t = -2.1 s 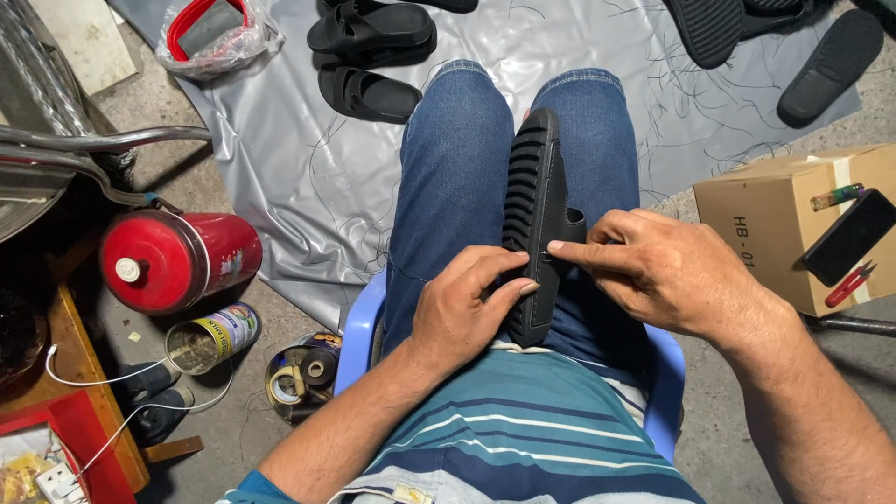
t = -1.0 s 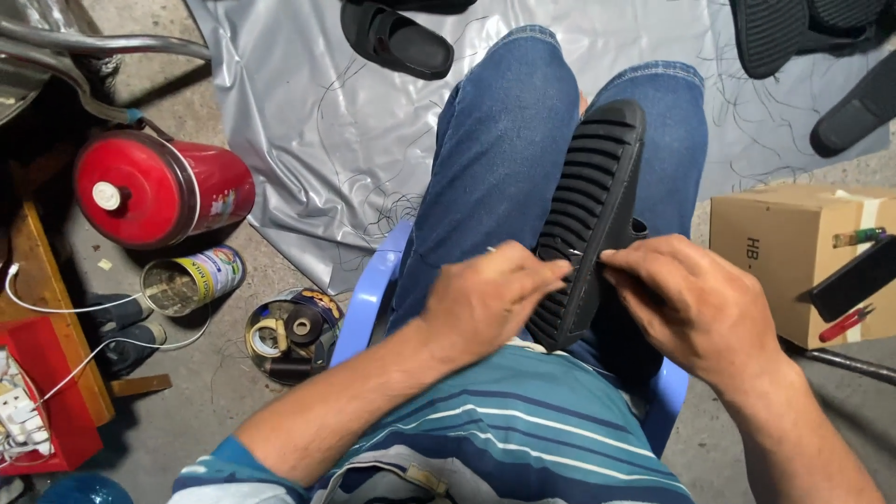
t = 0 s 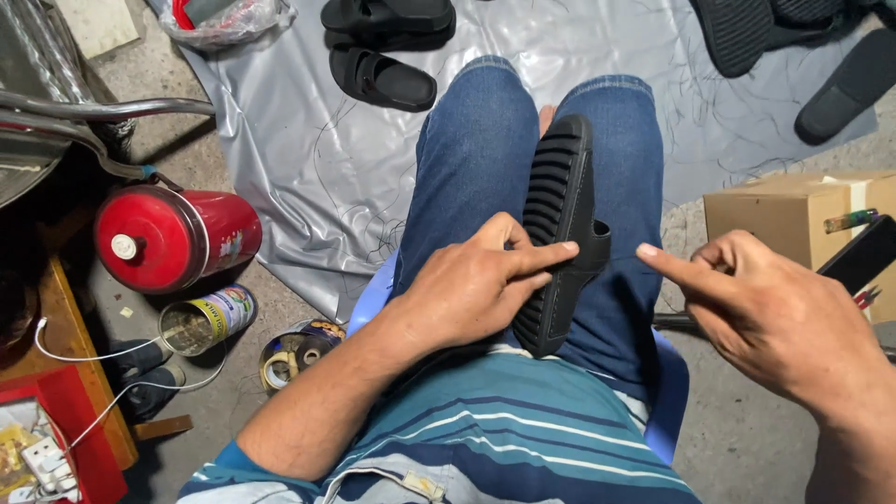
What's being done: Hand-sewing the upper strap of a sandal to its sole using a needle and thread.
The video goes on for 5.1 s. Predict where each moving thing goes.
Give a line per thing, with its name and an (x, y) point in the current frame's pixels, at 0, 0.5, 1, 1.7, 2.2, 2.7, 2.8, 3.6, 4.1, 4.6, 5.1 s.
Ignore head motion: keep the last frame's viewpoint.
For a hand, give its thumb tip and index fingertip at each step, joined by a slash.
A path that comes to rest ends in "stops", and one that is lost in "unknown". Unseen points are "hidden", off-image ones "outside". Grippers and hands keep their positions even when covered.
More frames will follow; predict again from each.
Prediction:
sewing awl needle: (581, 291) (609, 324) (637, 357) (594, 285) (615, 281) (633, 276) (639, 271) (644, 281) (571, 247) stops
black sewing thread: (616, 270) (609, 258) (606, 259) (577, 281) hidden hidden hidden (536, 257) hidden hidden hidden
left hand: (545, 277)/(576, 241) (576, 274)/(589, 237) (558, 273)/(574, 238) (561, 283)/(572, 271) (553, 302)/(561, 298) (531, 294)/(539, 283) (555, 347)/(575, 348) (446, 252)/(474, 232) (535, 268)/(533, 228) (551, 280)/(542, 247) (549, 278)/(543, 249)
right hand: (687, 303)/(639, 248) (682, 299)/(634, 245) (631, 383)/(618, 313) (592, 294)/(585, 293) (730, 275)/(728, 264) (621, 279)/(625, 264) (621, 266)/(614, 253) (626, 296)/(616, 250) (622, 280)/(581, 244) stops

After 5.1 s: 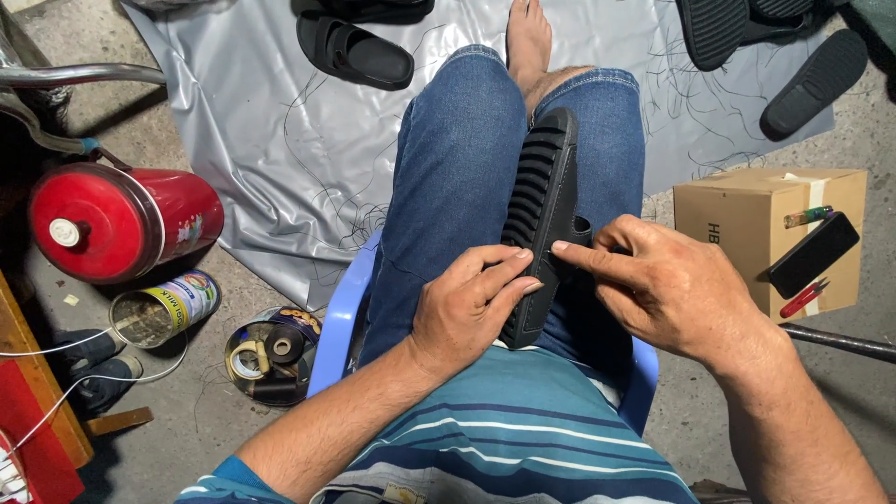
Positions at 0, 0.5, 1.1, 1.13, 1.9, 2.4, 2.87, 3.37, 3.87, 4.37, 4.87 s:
black slide sandal: (543, 230) (544, 224) (535, 210) (536, 212) (551, 219) (547, 222) (551, 222) (548, 221) (551, 225) stops
sewing awl needle: (552, 252) hidden hidden hidden hidden hidden hidden (593, 278) (577, 288) (596, 285) (613, 281)
black sewing thread: hidden hidden hidden hidden hidden hidden (593, 261) (563, 268) (559, 282) (539, 270) (519, 257)
left hand: (532, 283)/(528, 254) (536, 284)/(533, 263) (523, 273)/(519, 254) (525, 273)/(521, 253) (531, 271)/(548, 260) (508, 260)/(568, 223) (566, 273)/(575, 251) (541, 266)/(550, 257) (537, 287)/(548, 277) (535, 288)/(548, 278) (500, 272)/(512, 240)
right hand: (601, 281)/(559, 247) (584, 279)/(557, 246) (565, 262)/(546, 239) (563, 259)/(548, 237) (584, 282)/(563, 242) (619, 308)/(582, 247) (654, 301)/(614, 244) (560, 303)/(570, 232) (574, 275)/(573, 261) (681, 318)/(660, 304) (584, 286)/(605, 250)

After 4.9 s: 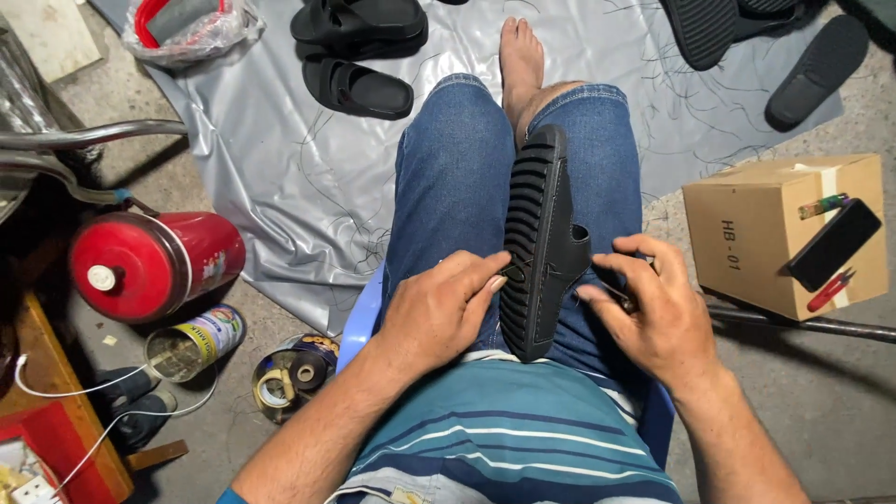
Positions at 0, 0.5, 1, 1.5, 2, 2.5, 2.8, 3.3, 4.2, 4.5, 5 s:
sewing awl needle: (610, 288) (624, 247) (634, 258) (562, 260) (553, 253) (552, 253) hidden hidden (536, 249) (536, 247) (577, 270)
black sewing thread: (514, 272) (526, 340) hidden hidden hidden hidden hidden hidden hidden hidden (595, 254)
left hand: (496, 287)/(506, 255) (531, 385)/(556, 351) (495, 290)/(521, 249) (515, 278)/(515, 242) (537, 283)/(527, 254) (539, 286)/(526, 258) (536, 284)/(530, 259) (531, 288)/(524, 263) (524, 298)/(535, 296) (518, 267)/(525, 231) (495, 269)/(551, 232)
right hand: (583, 295)/(600, 258) (581, 236)/(579, 231) (591, 258)/(590, 244) (614, 292)/(572, 258) (603, 273)/(560, 247) (605, 277)/(560, 248) (602, 289)/(560, 245) (586, 276)/(555, 252) (581, 279)/(561, 251) (574, 278)/(560, 249) (680, 295)/(636, 245)

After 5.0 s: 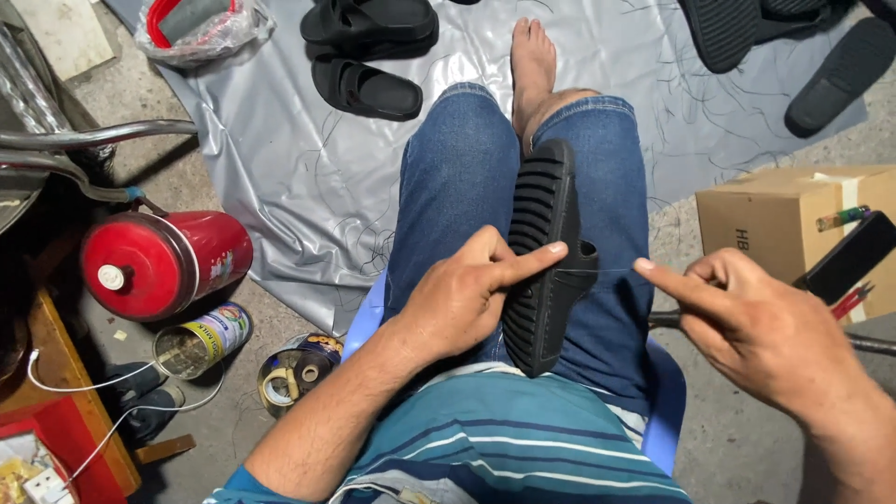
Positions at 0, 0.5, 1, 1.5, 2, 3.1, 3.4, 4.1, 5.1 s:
sewing awl needle: (583, 288) (624, 312) (641, 299) (574, 315) hidden (642, 256) (633, 249) hidden hidden
black sewing thread: (602, 270) (594, 282) (582, 282) (559, 312) hidden hidden (515, 271) hidden hidden
left hand: (500, 284)/(557, 249) (566, 281)/(573, 270) (560, 287)/(582, 268) (539, 310)/(554, 303) (534, 310)/(531, 248) (539, 339)/(534, 254) (515, 290)/(541, 259) (326, 248)/(310, 221) (462, 231)/(448, 199)
right hand: (689, 315)/(645, 263) (632, 336)/(622, 255) (596, 298)/(583, 286) (579, 300)/(577, 290) (846, 277)/(855, 312) (595, 235)/(585, 229) (585, 228)/(578, 220) (725, 226)/(724, 216) (858, 237)/outside

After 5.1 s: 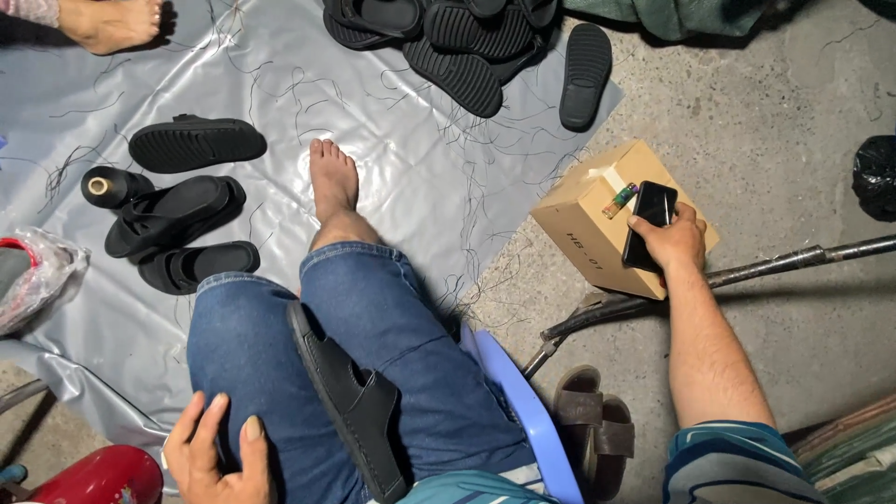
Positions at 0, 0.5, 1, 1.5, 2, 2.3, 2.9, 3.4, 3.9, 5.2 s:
black slide sandal: (350, 403) (350, 403) (350, 403) (350, 391) (369, 391) (369, 391) (335, 403) (338, 401) (337, 404) (346, 386)
sewing awl needle: hidden hidden hidden (426, 394) (436, 418) (442, 432) (314, 429) stops
left hand: (254, 419)/(221, 403) (262, 410)/(230, 395) (266, 405)/(233, 386) (258, 411)/(224, 391) (280, 402)/(260, 379) (239, 442)/(226, 421) (311, 490)/(287, 452) (317, 480)/(283, 450) (316, 482)/(282, 454) (334, 470)/(291, 454)
right hand: (632, 219)/(677, 207) (632, 218)/(687, 208) (548, 269)/(559, 239) (390, 399)/(385, 359) (393, 405)/(385, 373) (406, 447)/(399, 429) (361, 434)/(315, 424) (363, 423)/(313, 420) (373, 417)/(316, 419) (333, 420)/(319, 418)

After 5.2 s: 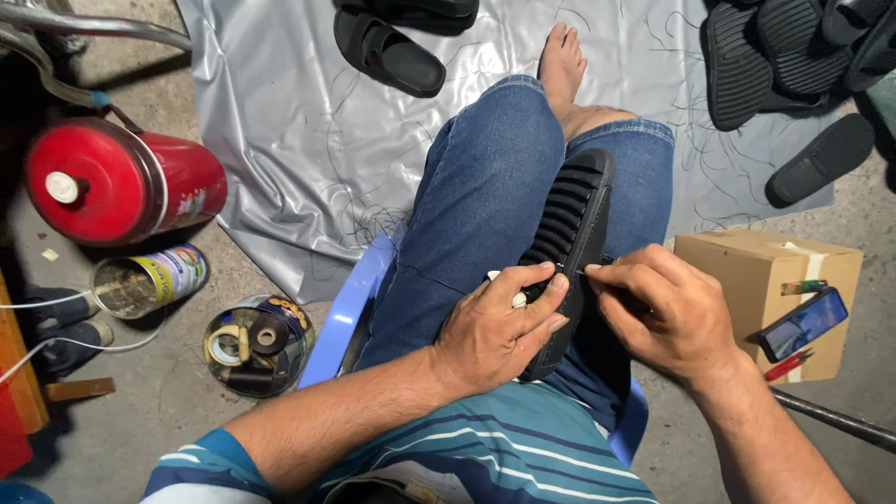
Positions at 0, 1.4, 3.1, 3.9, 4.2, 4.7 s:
black slide sandal: (567, 260) (567, 267) (573, 275) (579, 269) (580, 266) (581, 274)
sewing awl needle: (580, 273) hidden hidden (663, 270) (663, 266) hidden
black sewing thread: hidden hidden (658, 313) (597, 285) (554, 265) hidden
left hand: (557, 321)/(566, 283) (538, 281)/(607, 251) (553, 316)/(564, 309) (564, 427)/(592, 408) (539, 289)/(571, 264) (399, 186)/(391, 164)
right hand: (597, 282)/(594, 272) (631, 335)/(596, 274) (847, 327)/(845, 310) (629, 243)/(622, 235) (622, 242)/(619, 236) (684, 313)/(660, 274)

